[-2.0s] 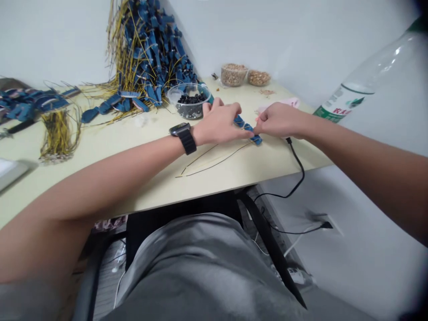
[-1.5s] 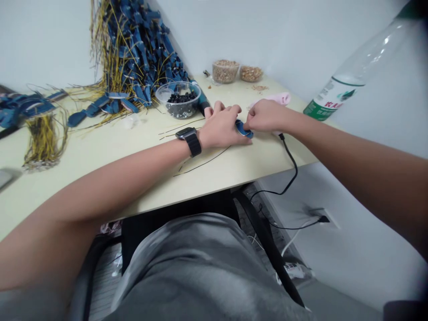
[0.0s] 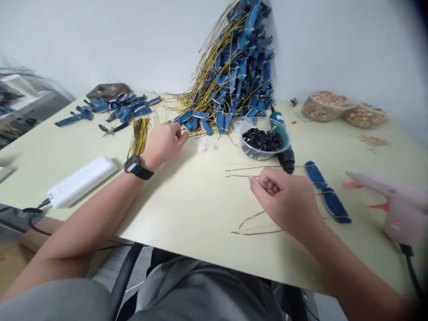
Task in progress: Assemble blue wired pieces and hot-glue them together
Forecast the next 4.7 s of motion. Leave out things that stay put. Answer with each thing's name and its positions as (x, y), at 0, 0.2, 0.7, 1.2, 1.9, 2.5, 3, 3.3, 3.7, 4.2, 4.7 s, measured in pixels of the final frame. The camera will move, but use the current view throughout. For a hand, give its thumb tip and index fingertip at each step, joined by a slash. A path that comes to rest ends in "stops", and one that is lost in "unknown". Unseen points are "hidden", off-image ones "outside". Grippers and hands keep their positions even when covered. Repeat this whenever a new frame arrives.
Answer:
small curved blue piece: (182, 118) (182, 118) (159, 125) (206, 163) (204, 172) stops
thin yellow-black wire: hidden hidden hidden hidden hidden hidden hidden hidden (137, 145) (126, 76) (149, 117)
left hand: (185, 135)/(178, 141) (167, 127)/(166, 128) (170, 121)/(160, 127) (213, 161)/(202, 160) (165, 136)/(161, 137) (150, 150)/(144, 144) (146, 152)/(139, 148) (149, 157)/(137, 151) (147, 141)/(133, 144) (88, 51)/(92, 47) (159, 131)/(152, 126)
right hand: (248, 183)/(272, 195) (250, 181)/(275, 195) (254, 172)/(270, 188) (223, 170)/(221, 163) (230, 170)/(221, 163) (227, 172)/(219, 168) (224, 175)/(217, 173) (224, 175)/(217, 173) (223, 177)/(216, 174) (224, 177)/(214, 175) (222, 178)/(212, 177)

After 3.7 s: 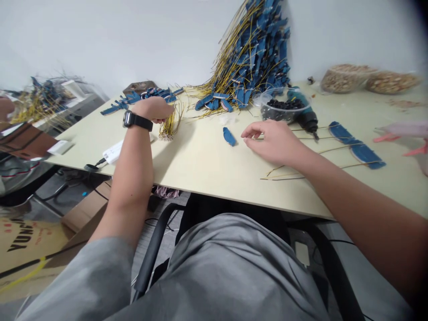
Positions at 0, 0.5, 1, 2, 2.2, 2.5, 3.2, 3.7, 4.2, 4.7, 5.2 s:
small curved blue piece: (229, 136) (229, 136) (229, 136) (233, 138) (241, 146) (241, 146) (241, 146) (241, 146) (238, 141) stops
thin yellow-black wire: (167, 121) (164, 60) (185, 87) (195, 123) (199, 110) (198, 118) (197, 143) (197, 151) (230, 134) (226, 138) (227, 137)
thin yellow-black wire: hidden hidden hidden (202, 133) (187, 130) stops
left hand: (175, 118)/(165, 121) (143, 36)/(143, 37) (193, 97)/(185, 97) (207, 121)/(207, 124) (208, 104)/(204, 108) unknown
right hand: (247, 141)/(240, 141) (247, 142)/(237, 142) (246, 142)/(236, 143) (239, 140)/(242, 145) (246, 137)/(256, 144) (247, 133)/(250, 140) (243, 131)/(238, 134) (238, 137)/(234, 139) (241, 134)/(239, 133) (242, 136)/(240, 136) (243, 136)/(240, 137)

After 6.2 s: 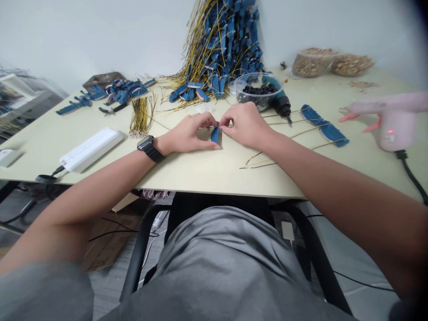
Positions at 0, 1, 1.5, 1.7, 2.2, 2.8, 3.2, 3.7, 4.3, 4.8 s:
left hand: (221, 153)/(215, 130) (220, 153)/(213, 130) (222, 153)/(211, 133) (222, 152)/(212, 134) (219, 154)/(214, 131) (219, 153)/(216, 132) (219, 153)/(213, 134) (219, 152)/(213, 134) (220, 154)/(217, 128) (212, 157)/(220, 132)

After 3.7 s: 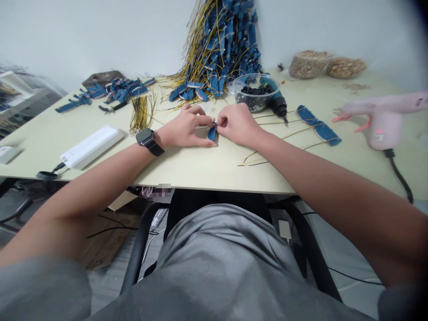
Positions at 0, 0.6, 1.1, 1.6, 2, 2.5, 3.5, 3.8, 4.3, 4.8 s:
thin yellow-black wire: (201, 128) (201, 128) (199, 130) (199, 132) (183, 128) stops
thin yellow-black wire: (158, 121) (158, 121) (158, 121) (158, 121) (165, 125) (172, 129) (192, 113) (194, 115) (196, 117) (196, 123)
left hand: (218, 150)/(212, 132) (219, 152)/(216, 127) (211, 155)/(219, 131) (214, 156)/(217, 134) (205, 145)/(209, 119) (169, 128)/(166, 126) (191, 115)/(189, 119) (187, 114)/(188, 119) (187, 116)/(189, 121) (204, 133)/(202, 122)
right hand: (221, 127)/(218, 131) (221, 127)/(218, 130) (216, 130)/(220, 125) (215, 134)/(218, 128) (218, 127)/(222, 121) (217, 127)/(220, 123) (219, 120)/(219, 121) (213, 123)/(216, 122) (215, 124)/(216, 124) (208, 130)/(213, 130)

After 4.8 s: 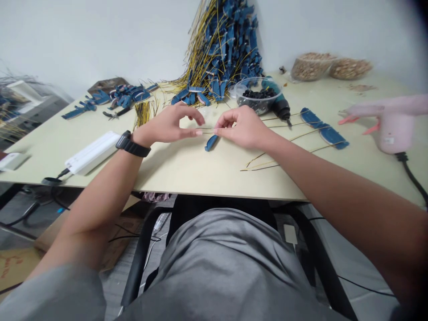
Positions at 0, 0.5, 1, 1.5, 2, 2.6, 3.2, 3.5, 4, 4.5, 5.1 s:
thin yellow-black wire: (204, 134) (199, 133) (199, 131) (201, 132) (186, 131) (168, 131) stops
thin yellow-black wire: (198, 128) (198, 138) (201, 139) (201, 139) (213, 138) stops
left hand: (206, 138)/(204, 127) (212, 160)/(222, 134) (219, 154)/(207, 144) (222, 150)/(210, 143) (215, 140)/(211, 140) stops
right hand: (210, 134)/(215, 135) (211, 142)/(214, 142) (211, 145)/(216, 145) (211, 143)/(216, 144) (212, 142)/(216, 144) (217, 141)/(215, 145) (219, 138)/(217, 143) stops

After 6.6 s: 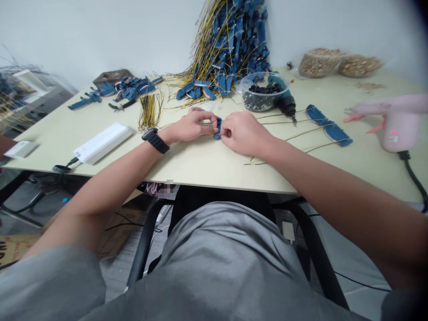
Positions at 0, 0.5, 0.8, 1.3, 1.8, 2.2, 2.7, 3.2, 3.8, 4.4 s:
thin yellow-black wire: (217, 134) (208, 134) (208, 135) (209, 135) (214, 133) (215, 133) (211, 131) (211, 131) (221, 131) (220, 132)
left hand: (217, 132)/(215, 131) (219, 148)/(218, 124) (218, 150)/(221, 127) (219, 151)/(221, 129) (234, 148)/(220, 123) (234, 145)/(225, 118) (223, 143)/(220, 127) (223, 143)/(218, 133) (221, 137)/(216, 135) (218, 134)/(218, 134)
right hand: (225, 132)/(222, 141) (224, 134)/(221, 138) (216, 137)/(215, 134) (221, 136)/(217, 133) (224, 131)/(226, 133) (222, 130)/(226, 131) (226, 130)/(229, 131) (225, 135)/(224, 136) stops

